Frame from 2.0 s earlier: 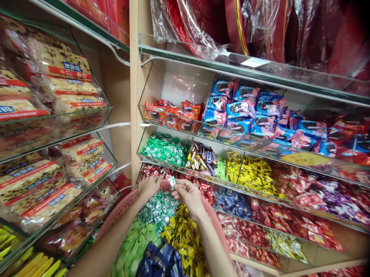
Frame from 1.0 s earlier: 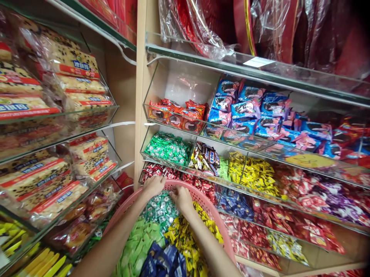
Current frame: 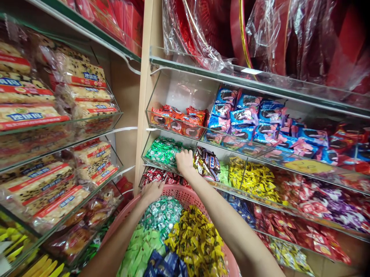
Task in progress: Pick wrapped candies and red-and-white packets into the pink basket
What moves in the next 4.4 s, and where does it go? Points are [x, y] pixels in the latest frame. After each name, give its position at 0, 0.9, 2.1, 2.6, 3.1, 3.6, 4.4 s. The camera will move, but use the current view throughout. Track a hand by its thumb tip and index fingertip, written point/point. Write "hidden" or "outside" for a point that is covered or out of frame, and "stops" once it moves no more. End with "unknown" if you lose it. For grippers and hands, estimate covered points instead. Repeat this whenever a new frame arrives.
pink plastic basket: [170, 243] [169, 246] [168, 247] [170, 244] [169, 246] [169, 247] [168, 251]
green-and-white wrapped candy: hidden hidden hidden hidden hidden [172, 162] [177, 201]
right hand: [180, 157]/[178, 159] [173, 178]/[173, 181] [166, 195]/[170, 197] [176, 156]/[174, 156] [177, 153]/[176, 155] [175, 158]/[176, 164] [179, 198]/[181, 202]

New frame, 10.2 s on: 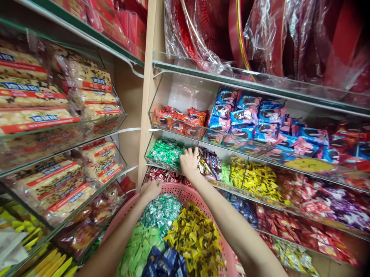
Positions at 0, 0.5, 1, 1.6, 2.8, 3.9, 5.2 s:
green-and-white wrapped candy: hidden hidden [177, 183] [180, 200] hidden hidden hidden
right hand: [184, 158]/[182, 159] [183, 159]/[181, 161] [183, 188]/[183, 183] [184, 200]/[181, 196] [180, 199]/[181, 194] [180, 158]/[181, 161] [184, 193]/[183, 192]

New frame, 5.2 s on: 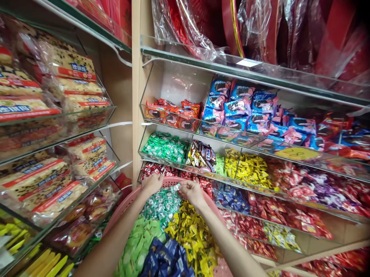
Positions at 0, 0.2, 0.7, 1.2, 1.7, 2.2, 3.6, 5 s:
right hand: [179, 186]/[179, 185] [176, 190]/[177, 191] [174, 194]/[172, 196] [172, 191]/[174, 190] [147, 213]/[144, 211] [143, 216]/[143, 217] [172, 154]/[172, 156] [173, 193]/[168, 192]

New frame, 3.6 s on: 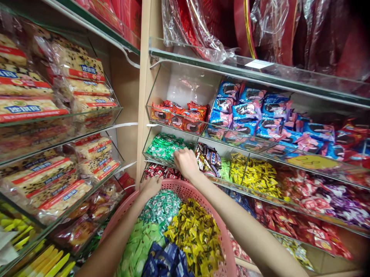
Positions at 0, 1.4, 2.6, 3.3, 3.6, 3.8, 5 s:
pink plastic basket: [168, 239] [165, 241] [166, 244] [173, 244] [177, 244] [178, 245] [175, 252]
left hand: [163, 176]/[160, 182] [162, 175]/[159, 182] [163, 176]/[160, 182] [175, 179]/[171, 185] [178, 180]/[176, 184] [180, 169]/[177, 176] [182, 162]/[177, 164]
right hand: [176, 156]/[176, 159] [176, 196]/[171, 195] [176, 198]/[172, 192] [185, 182]/[184, 185] [189, 181]/[187, 186] stops

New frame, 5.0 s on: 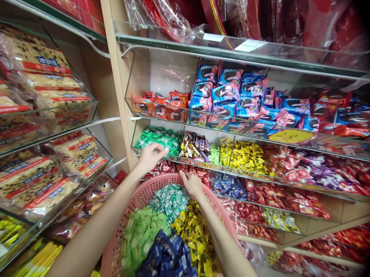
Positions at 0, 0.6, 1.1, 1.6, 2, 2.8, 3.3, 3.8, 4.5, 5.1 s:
pink plastic basket: [171, 235] [171, 234] [171, 232] [175, 230] [179, 228] [171, 232] [169, 232] [169, 228] [165, 226] [166, 224]
green-and-white wrapped candy: [158, 149] [168, 191] hidden hidden hidden hidden hidden hidden hidden hidden
left hand: [169, 151]/[164, 155] [170, 188]/[166, 194] [167, 176]/[164, 181] [157, 133]/[156, 132] [160, 133]/[158, 127] [173, 193]/[177, 186] [173, 187]/[172, 183] [178, 180]/[173, 175] [165, 168]/[163, 175] [167, 168]/[164, 175]

